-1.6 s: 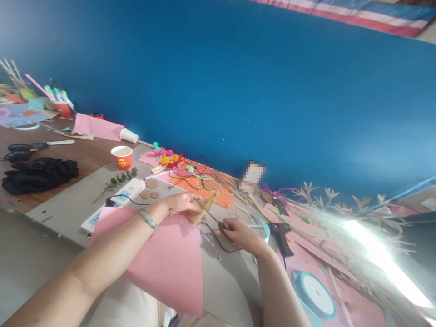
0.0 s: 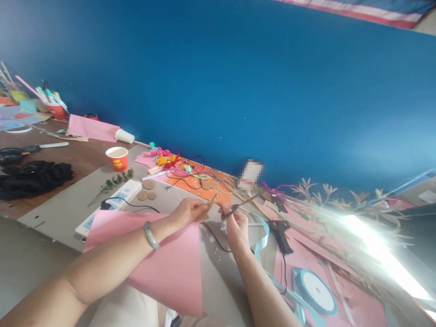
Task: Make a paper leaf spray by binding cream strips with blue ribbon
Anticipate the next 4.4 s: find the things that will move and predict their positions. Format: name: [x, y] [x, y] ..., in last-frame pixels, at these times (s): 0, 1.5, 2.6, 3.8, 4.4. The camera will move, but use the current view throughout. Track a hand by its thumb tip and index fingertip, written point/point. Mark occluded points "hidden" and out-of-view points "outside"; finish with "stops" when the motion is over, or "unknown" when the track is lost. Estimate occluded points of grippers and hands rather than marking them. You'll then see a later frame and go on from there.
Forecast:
brown cardboard piece: [208, 206] [208, 214] [206, 212] [197, 210] [196, 210]
dark-handled scissors: [235, 208] [218, 205] [218, 207] [219, 217] [222, 215]
left hand: [212, 206]/[203, 217] [212, 212]/[213, 216] [212, 215]/[213, 214] [203, 207]/[204, 208] [204, 205]/[201, 210]
right hand: [224, 204]/[219, 211] [215, 213]/[216, 221] [213, 214]/[213, 219] [217, 226]/[232, 231] [220, 219]/[231, 229]

